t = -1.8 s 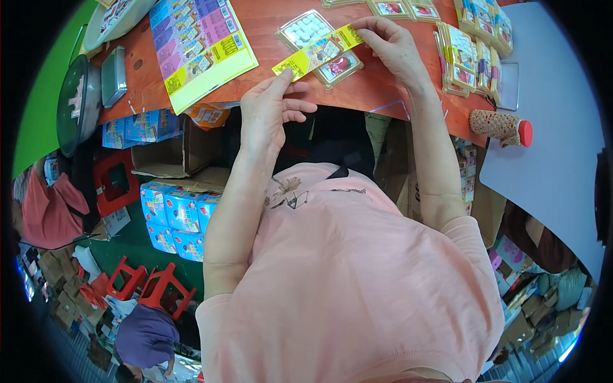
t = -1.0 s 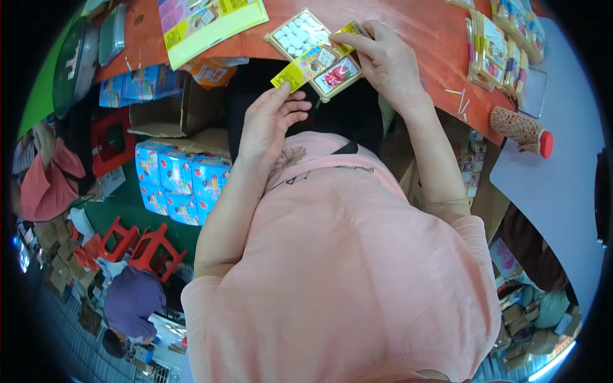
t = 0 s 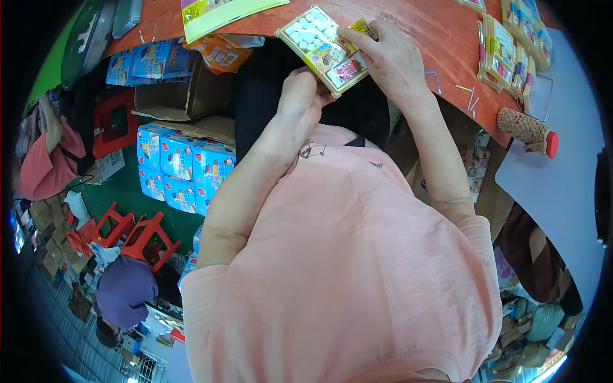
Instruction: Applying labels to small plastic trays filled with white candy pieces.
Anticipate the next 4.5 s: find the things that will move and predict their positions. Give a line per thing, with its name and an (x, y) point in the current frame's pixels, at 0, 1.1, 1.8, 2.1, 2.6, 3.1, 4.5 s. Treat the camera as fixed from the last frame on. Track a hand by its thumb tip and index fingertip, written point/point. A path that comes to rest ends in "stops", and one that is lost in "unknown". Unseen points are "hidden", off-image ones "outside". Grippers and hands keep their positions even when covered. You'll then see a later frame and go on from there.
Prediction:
beige plastic candy tray: (324, 51) (320, 58) (358, 149) (363, 170) (368, 154) (394, 17) (510, 56)
yellow label strip: (331, 54) (336, 69) (348, 123) (362, 143) (368, 134) (401, 29) hidden
left hand: (320, 65)/(326, 59) (315, 79)/(318, 63) (337, 148)/(350, 134) (334, 168)/(356, 157) (340, 150)/(363, 139) (384, 31)/(381, 17) (369, 30)/(367, 4)
right hand: (362, 49)/(342, 31) (376, 48)/(371, 34) (396, 121)/(382, 87) (387, 154)/(372, 145) (349, 118)/(335, 78) (397, 51)/(430, 20) outside

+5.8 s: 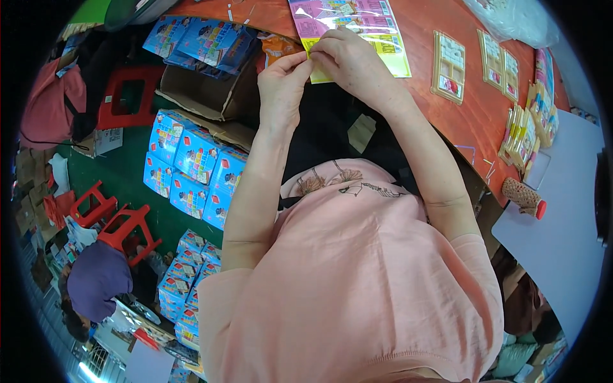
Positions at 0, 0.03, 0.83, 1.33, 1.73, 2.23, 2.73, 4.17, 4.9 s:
sheet of colorful labels: (347, 21) (347, 21) (351, 19) (350, 22) (345, 22) (347, 22) (348, 21) (355, 1) (355, 1)
yellow label strip: (379, 45) (380, 45) (385, 43) (381, 44) (377, 39) (379, 39) (336, 41) (473, 95) (456, 111)
pink label strip: (347, 23) (347, 22) (350, 20) (350, 26) (345, 24) (347, 25) (346, 23) (359, 8) (359, 8)
left hand: (311, 59)/(310, 54) (312, 59)/(311, 53) (316, 54)/(315, 50) (312, 57)/(311, 52) (311, 58)/(312, 51) (310, 60)/(309, 54) (306, 65)/(303, 57) (444, 79)/(448, 79) (442, 78)/(444, 79)
right hand: (317, 57)/(317, 49) (317, 56)/(317, 49) (321, 47)/(323, 41) (316, 58)/(317, 53) (317, 54)/(317, 47) (312, 58)/(317, 53) (328, 39)/(329, 40) (463, 126)/(475, 121) (485, 113)/(474, 93)

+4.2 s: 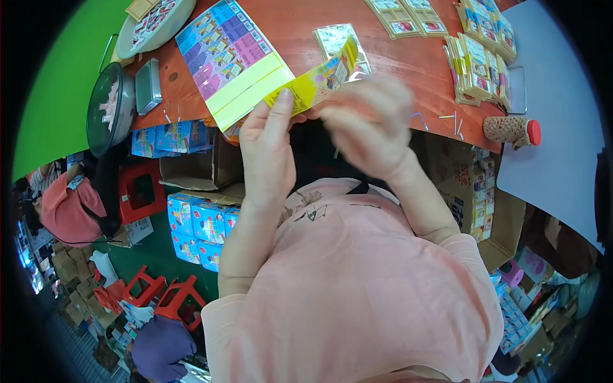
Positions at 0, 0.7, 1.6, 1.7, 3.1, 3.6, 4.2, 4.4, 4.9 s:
beige plastic candy tray: (340, 50) (340, 50) (340, 50) (340, 50) (325, 121) (324, 120) (325, 120) (325, 118) (339, 143)
yellow label strip: (321, 81) (345, 99) (338, 61) (339, 62) (331, 124) (330, 125) (331, 122) (335, 123) (358, 155)
left hand: (283, 92)/(300, 84) (302, 85)/(313, 80) (326, 60)/(321, 70) (326, 62)/(321, 72) (328, 123)/(337, 113) (303, 134)/(310, 134) (327, 131)/(317, 118) (328, 136)/(313, 117) (335, 162)/(325, 133)
right hand: (340, 114)/(333, 105) (389, 76)/(377, 62) (368, 51)/(365, 47) (366, 52)/(362, 47) (342, 119)/(332, 106) (343, 117)/(330, 105) (342, 117)/(329, 99) (357, 107)/(347, 83) (377, 127)/(370, 125)

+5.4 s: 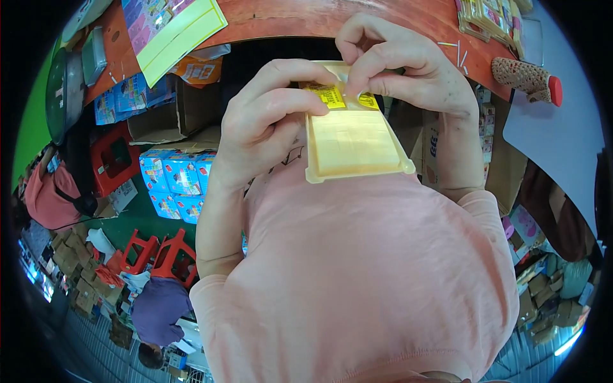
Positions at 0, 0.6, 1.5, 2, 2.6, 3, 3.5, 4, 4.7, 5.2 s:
sheet of colorful labels: (169, 26) (169, 26) (169, 26) (169, 26) (171, 2) (185, 7) (215, 30) (221, 23) (213, 13) (154, 7)
beige plastic candy tray: (352, 126) (353, 127) (322, 14) outside outside stops
yellow label strip: (337, 99) (329, 103) (338, 34) outside hidden hidden hidden hidden hidden hidden
pink label strip: (170, 5) (170, 5) (170, 5) (170, 5) (165, 15) (178, 20) (200, 43) (219, 20) (193, 18) hidden
left hand: (313, 113)/(321, 103) (321, 118)/(329, 108) (322, 44)/(304, 19) (431, 15)/outside (161, 55)/(151, 60) (170, 72)/(169, 75) (187, 82)/(192, 73) (189, 76)/(188, 73) (175, 68)/(179, 63) (139, 44)/(126, 41)
right hand: (363, 92)/(355, 93) (352, 104)/(339, 95) (356, 93)/(402, 1) (486, 2)/outside unknown

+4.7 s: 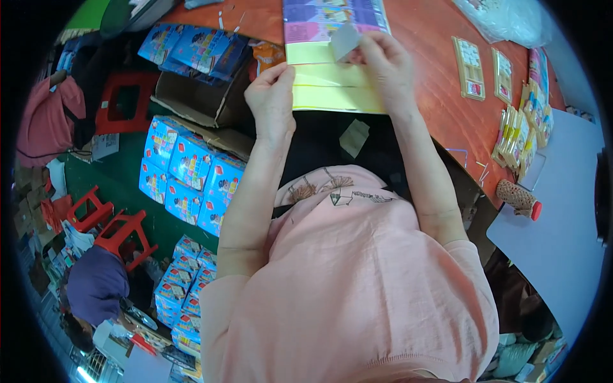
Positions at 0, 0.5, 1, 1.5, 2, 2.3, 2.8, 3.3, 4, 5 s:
sheet of colorful labels: (337, 40) outside (300, 2) stops
beige plastic candy tray: (469, 68) (469, 68) (472, 72) (440, 76) (465, 88) (465, 88) (465, 88) (465, 88) (408, 116) (406, 116)
pink label strip: (347, 41) (513, 71) (427, 59) (421, 72) (442, 81) (460, 90) (450, 86) (443, 87) (398, 117) (401, 120)
left hand: (294, 65)/(295, 62) (311, 23)/(305, 8) (358, 38)/(366, 39) (365, 44)/(364, 38) (396, 51)/(394, 45) (417, 76)/(415, 82) (423, 86)/(420, 90) (418, 87)/(416, 93) (375, 115)/(382, 115) (368, 116)/(363, 114)
right hand: (362, 41)/(356, 43) (516, 93)/(519, 88) (465, 52)/(471, 43) (439, 63)/(443, 48) (470, 97)/(466, 78) (485, 93)/(492, 81) (470, 86)/(464, 79) (462, 88)/(455, 80) (409, 115)/(418, 105) (409, 115)/(419, 104)

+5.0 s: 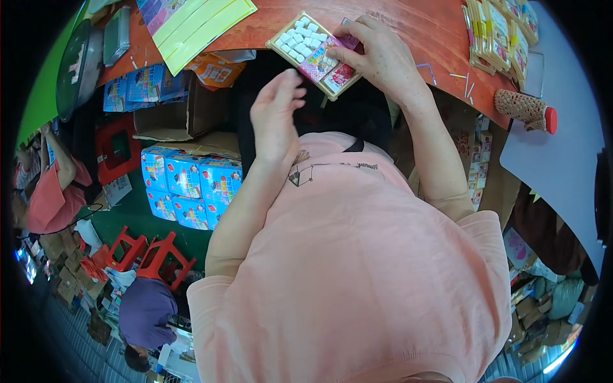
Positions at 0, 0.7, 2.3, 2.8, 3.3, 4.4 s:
sheet of colorful labels: (190, 19) (190, 19) (190, 19) (190, 19) (193, 3) (243, 26)
beige plastic candy tray: (315, 55) (333, 116) (513, 38) stops
pink label strip: (323, 60) (351, 94) (501, 32) (521, 43) hidden hidden
beige plastic candy tray: hidden hidden outside outside (356, 7) (356, 7)
left hand: (286, 74)/(289, 74) (324, 118)/(329, 97) outside (391, 27)/outside (205, 44)/(189, 40) (196, 63)/(200, 57)
right hand: (333, 52)/(343, 35) (353, 85)/(344, 83) (502, 40)/(518, 40) (436, 26)/(435, 13) outside (190, 59)/(192, 54)

